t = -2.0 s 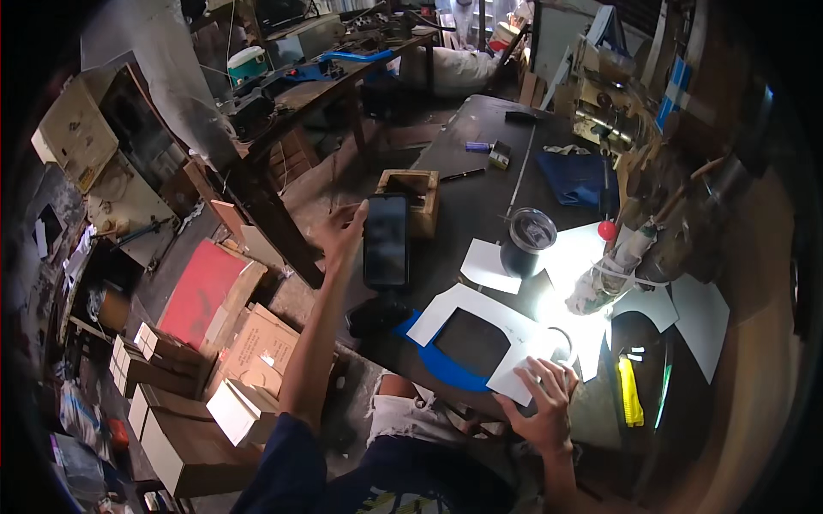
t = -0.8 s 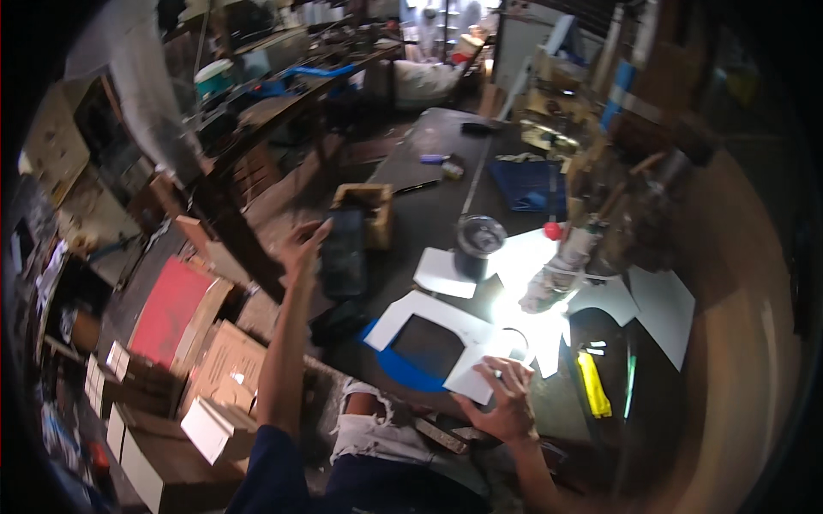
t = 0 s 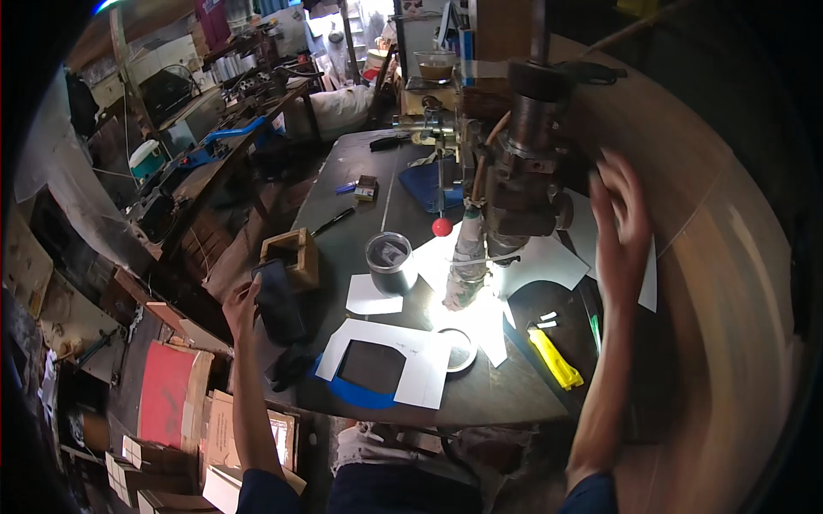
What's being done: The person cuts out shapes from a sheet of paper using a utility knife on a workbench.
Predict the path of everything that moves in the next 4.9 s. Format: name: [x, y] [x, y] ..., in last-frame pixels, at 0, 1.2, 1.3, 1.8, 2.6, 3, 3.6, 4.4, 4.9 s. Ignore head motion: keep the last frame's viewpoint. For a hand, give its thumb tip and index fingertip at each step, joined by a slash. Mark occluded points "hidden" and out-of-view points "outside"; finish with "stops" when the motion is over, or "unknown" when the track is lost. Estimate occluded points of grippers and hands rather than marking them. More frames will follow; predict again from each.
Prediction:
black smartphone: [278, 302] [441, 76] [462, 80] [490, 87] [504, 91] [498, 85] hidden hidden hidden
white paper template with attached blue piece: [386, 341] [386, 341] [386, 341] [386, 341] [386, 341] [386, 341] [400, 343] [405, 365] [406, 351]
yellow utility knife: [554, 359] [554, 359] [554, 359] [554, 359] [554, 359] [554, 359] [554, 359] [499, 357] [500, 367]
short wooden cylinder: hidden [558, 324] [561, 327] [556, 327] [556, 327] [556, 327] [562, 327] [535, 327] [535, 327]
left hand: [258, 276]/[254, 280] [433, 41]/[386, 72] [462, 46]/[400, 77] [419, 47]/[455, 57] [417, 103]/[418, 98] [381, 297]/[371, 270] [415, 392]/[421, 344] [395, 423]/[421, 397] [392, 417]/[356, 360]
right hand: [597, 178]/[608, 150] [559, 336]/[580, 323] [567, 331]/[584, 312] [577, 100]/[557, 97] [560, 68]/[551, 73] [658, 163]/[660, 151] [571, 342]/[584, 316] [496, 364]/[506, 345] [494, 366]/[503, 353]

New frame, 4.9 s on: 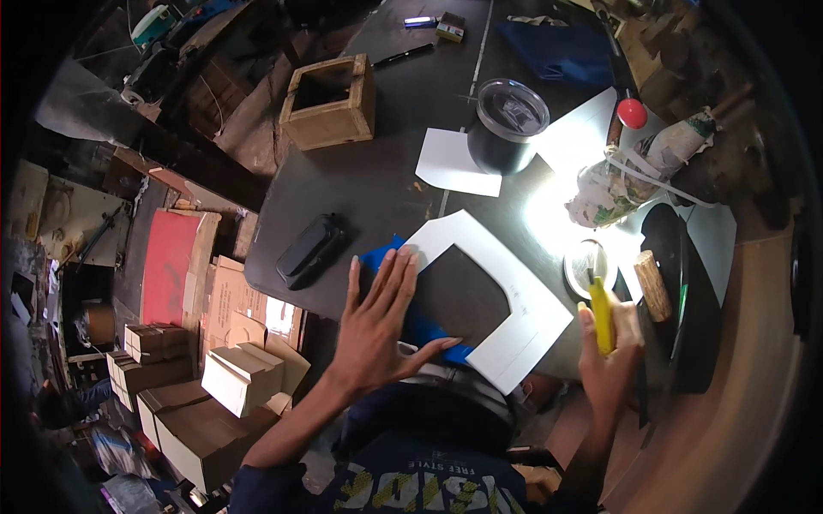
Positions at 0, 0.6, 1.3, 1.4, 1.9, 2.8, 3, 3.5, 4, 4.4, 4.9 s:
yellow utility knife: [601, 315] [576, 327] [532, 312] [517, 311] [491, 312] [563, 304] [552, 304] [480, 335] [453, 344] stops
left hand: [447, 343]/[412, 257] [420, 310]/[404, 254] [441, 328]/[399, 256] [442, 329]/[399, 258] unknown
right hand: [589, 308]/[602, 294] [552, 327]/[555, 319] [504, 317]/[524, 315] [489, 320]/[513, 316] [463, 342]/[502, 311] [515, 324]/[553, 314] [512, 330]/[552, 316] [471, 349]/[487, 329] [451, 363]/[467, 335] stops

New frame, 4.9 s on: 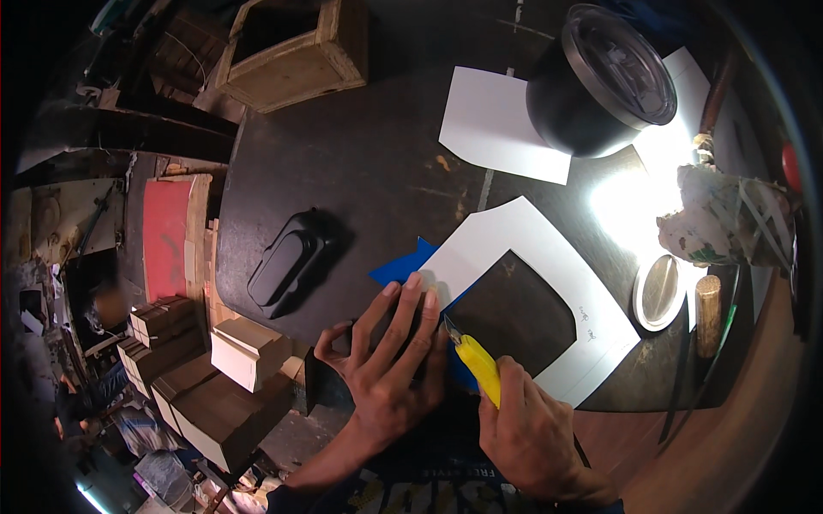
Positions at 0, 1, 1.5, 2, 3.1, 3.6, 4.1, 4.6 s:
yellow utility knife: [480, 368] [484, 372] [491, 384] [496, 390] [527, 389] [500, 367] [511, 370] [567, 315]
left hand: [427, 333]/[429, 295] [437, 335]/[433, 297] [433, 337]/[430, 296] [431, 336]/[430, 295] [433, 333]/[430, 294] [447, 331]/[441, 296] [436, 334]/[435, 297] [496, 276]/[537, 241]
right hand: [476, 394]/[498, 359] [485, 402]/[505, 385] [482, 417]/[508, 384] [495, 421]/[515, 398] [505, 410]/[530, 382] [490, 390]/[509, 369] [499, 387]/[514, 365] [560, 327]/[575, 321]

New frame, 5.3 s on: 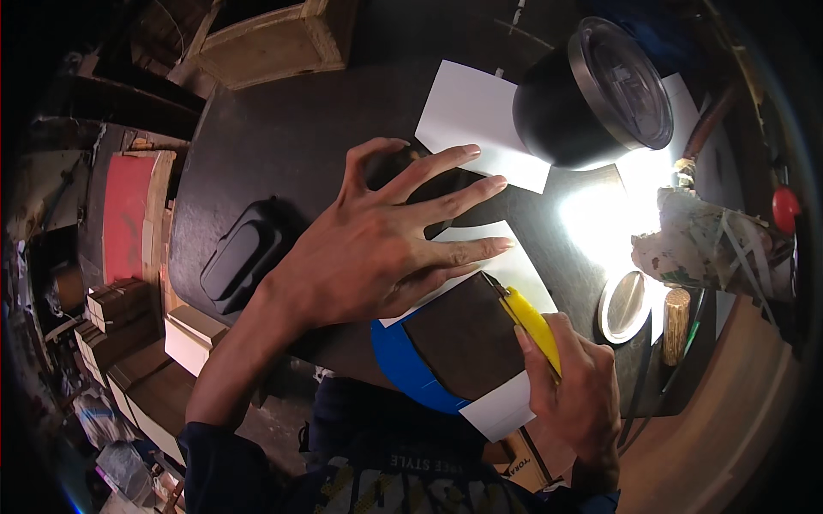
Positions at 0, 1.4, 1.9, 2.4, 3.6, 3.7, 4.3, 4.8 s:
white paper template with attached blue piece: hidden hidden [515, 280] [511, 276] [499, 250] [498, 250] [499, 254] [495, 258]
yellow utility knife: [534, 328] [537, 343] [545, 354] [606, 379] [488, 393] [483, 389] [471, 368] [468, 365]
right hand: [520, 339]/[537, 329] [526, 366]/[547, 336] [536, 373]/[555, 351] [580, 386]/[593, 374] [475, 399]/[493, 390] [474, 396]/[491, 388] [458, 380]/[479, 385] [455, 382]/[481, 389]

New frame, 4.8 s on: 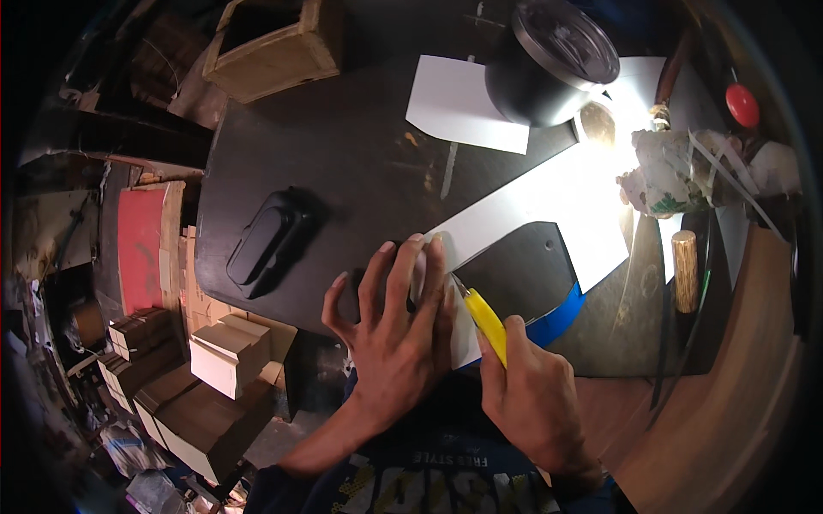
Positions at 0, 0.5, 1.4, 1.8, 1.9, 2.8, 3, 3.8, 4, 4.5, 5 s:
white paper template with attached blue piece: [499, 224] [519, 269] [514, 358] [518, 365] [518, 365] hidden hidden [509, 362] [517, 349] [633, 232] [621, 271]
yellow utility knife: [487, 324] [608, 311] [587, 340] [625, 276] [626, 276] [536, 303] [534, 303] [542, 307] [641, 274] [703, 339] [703, 339]
left hand: [436, 298]/[428, 252] [456, 273]/[499, 234] [418, 295]/[414, 227] outside outside unknown
right hand: [476, 343]/[503, 347] [568, 312]/[599, 288] [537, 337]/[570, 334] [614, 275]/[626, 270] [622, 276]/[629, 270] [529, 320]/[548, 302] [529, 320]/[546, 303] [540, 318]/[559, 306] [617, 290]/[634, 275] [571, 351]/[576, 319] [548, 328]/[541, 303]

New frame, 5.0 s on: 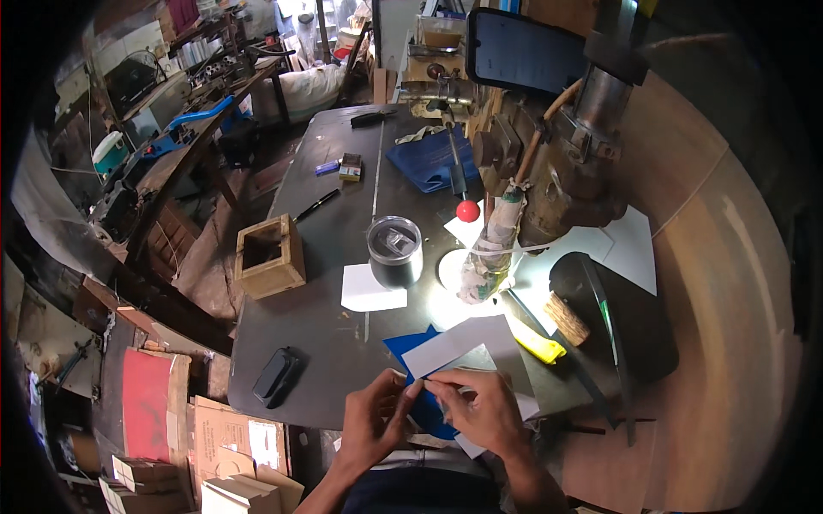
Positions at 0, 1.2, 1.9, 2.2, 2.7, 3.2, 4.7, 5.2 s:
white paper template with attached blue piece: [478, 339] [490, 340] [477, 331] [468, 317] [420, 336] stops
left hand: [415, 384]/[414, 390] [424, 397]/[426, 406] [411, 391]/[416, 400] [396, 380]/[392, 384] [360, 378]/[347, 348] [362, 382]/[345, 349] [354, 367]/[340, 341] [356, 366]/[333, 332]
right hand: [432, 382]/[428, 374] [469, 395]/[464, 378] [437, 422]/[435, 380] [485, 399]/[496, 374] [616, 75]/[608, 67] [593, 78]/[593, 69] [591, 47]/[583, 32] [562, 68]/[575, 34]

